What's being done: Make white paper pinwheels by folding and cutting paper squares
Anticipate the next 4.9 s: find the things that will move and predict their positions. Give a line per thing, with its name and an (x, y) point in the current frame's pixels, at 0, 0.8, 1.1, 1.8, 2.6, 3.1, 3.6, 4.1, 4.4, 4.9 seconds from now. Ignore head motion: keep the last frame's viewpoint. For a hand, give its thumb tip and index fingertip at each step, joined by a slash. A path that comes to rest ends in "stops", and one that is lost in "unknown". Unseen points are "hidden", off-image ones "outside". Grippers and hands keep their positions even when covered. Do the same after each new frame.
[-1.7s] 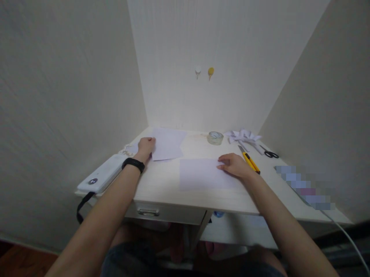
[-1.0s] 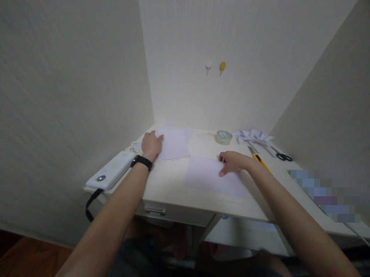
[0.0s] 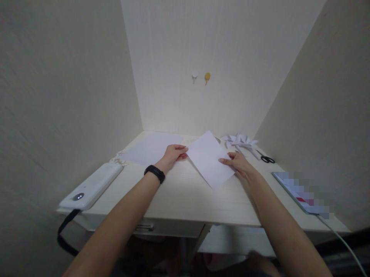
white paper sheet: (210, 158) (214, 163) (212, 166) (213, 165) (196, 162) (208, 163) (210, 168) (210, 167) (209, 166) (206, 166)
left hand: (189, 150)/(187, 149) (187, 150)/(186, 150) (188, 150)/(187, 151) (188, 151)/(189, 154) (196, 145)/(200, 145) (191, 148)/(194, 145) (187, 154)/(186, 156) (187, 155)/(188, 153) (186, 153)/(187, 150) (188, 145)/(187, 147)
right hand: (219, 161)/(223, 160) (217, 153)/(216, 156) (217, 156)/(215, 157) (218, 158)/(216, 157) (202, 158)/(199, 149) (220, 149)/(216, 148) (215, 160)/(215, 161) (216, 162)/(211, 156) (215, 163)/(210, 155) (213, 160)/(209, 152)

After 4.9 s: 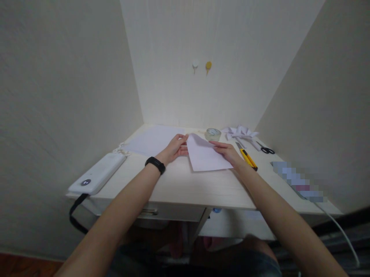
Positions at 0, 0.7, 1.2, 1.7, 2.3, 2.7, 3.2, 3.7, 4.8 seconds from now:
white paper sheet: (206, 155) (204, 163) (205, 166) (201, 163) (201, 159) (206, 155) (206, 156) (207, 155) (211, 154)
left hand: (189, 135)/(188, 138) (199, 144)/(194, 148) (202, 150)/(197, 150) (199, 146)/(201, 142) (198, 140)/(202, 137) (201, 143)/(200, 137) stops

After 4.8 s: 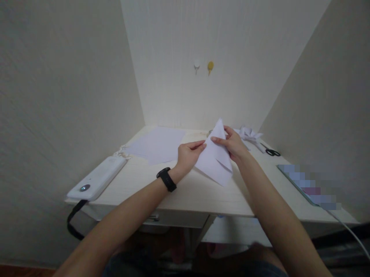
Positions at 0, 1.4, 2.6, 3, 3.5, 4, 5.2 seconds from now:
white paper sheet: (215, 157) (211, 166) (212, 161) (211, 161) (210, 158) (209, 157) (211, 167)
right hand: (212, 138)/(216, 129) (201, 136)/(205, 140) (205, 129)/(206, 128) (205, 127)/(206, 128) (205, 127)/(206, 128) (205, 127)/(206, 128) (208, 126)/(207, 132)

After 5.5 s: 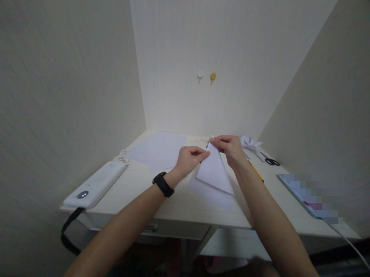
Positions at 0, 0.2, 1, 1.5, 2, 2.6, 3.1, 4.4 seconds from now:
white paper sheet: (213, 175) (213, 175) (214, 174) (212, 172) (210, 170) (208, 171) (211, 175) (212, 184)
left hand: (211, 153)/(208, 156) (211, 153)/(208, 156) (209, 151)/(205, 156) (207, 149)/(203, 154) (204, 147)/(200, 151) (202, 146)/(198, 150) (202, 144)/(200, 150) (207, 148)/(203, 156)
right hand: (209, 140)/(211, 145) (210, 140)/(211, 144) (206, 143)/(211, 149) (206, 145)/(210, 151) (205, 149)/(209, 153) (205, 151)/(209, 155) (203, 145)/(205, 151) (199, 138)/(204, 141)

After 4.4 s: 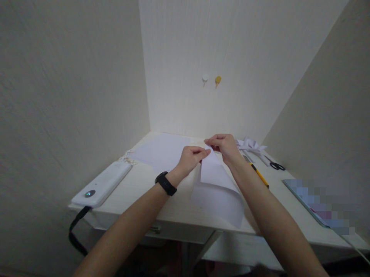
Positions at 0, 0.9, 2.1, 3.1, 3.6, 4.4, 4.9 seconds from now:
white paper sheet: (216, 187) (216, 185) (216, 184) (208, 176) (207, 174) (204, 171) (202, 170)
left hand: (212, 151)/(208, 159) (210, 150)/(208, 157) (209, 150)/(206, 157) (202, 147)/(197, 151) (203, 145)/(199, 154) (201, 144)/(197, 152) (198, 144)/(194, 151)
right hand: (204, 141)/(208, 144) (204, 142)/(207, 147) (206, 148)/(210, 154) (206, 157)/(211, 163) (207, 157)/(212, 163) (206, 156)/(211, 164) (205, 157)/(214, 166)

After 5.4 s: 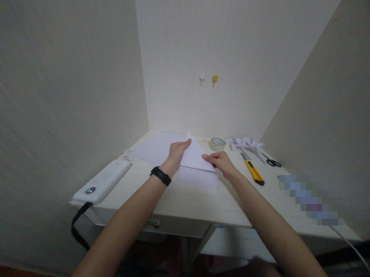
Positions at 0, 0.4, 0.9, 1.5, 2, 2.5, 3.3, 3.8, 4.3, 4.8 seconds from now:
white paper sheet: (197, 165) (198, 163) (195, 164) (192, 162) (195, 161) (217, 169) (220, 194) (220, 196) (217, 201) (218, 198)
left hand: (194, 140)/(190, 148) (196, 142)/(194, 148) (196, 142)/(194, 149) (191, 141)/(191, 146) (189, 140)/(190, 144) (194, 143)/(198, 148) (205, 182)/(196, 183) stops
right hand: (202, 156)/(209, 165) (203, 155)/(210, 164) (202, 159)/(209, 168) (204, 163)/(208, 170) (220, 159)/(221, 166) (216, 161)/(219, 162) (216, 179)/(214, 180) (210, 179)/(207, 180) (232, 185)/(230, 185) (213, 177)/(210, 179)

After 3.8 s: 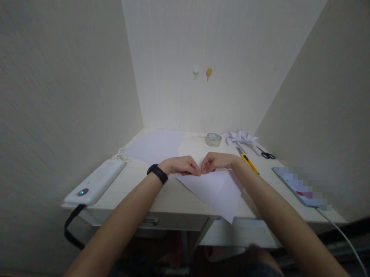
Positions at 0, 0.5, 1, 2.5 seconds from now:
white paper sheet: (216, 190) (213, 196) (214, 192) (222, 196)
right hand: (206, 175)/(204, 176) (228, 180)/(226, 179) (209, 173)/(206, 174) (213, 177)/(215, 180)

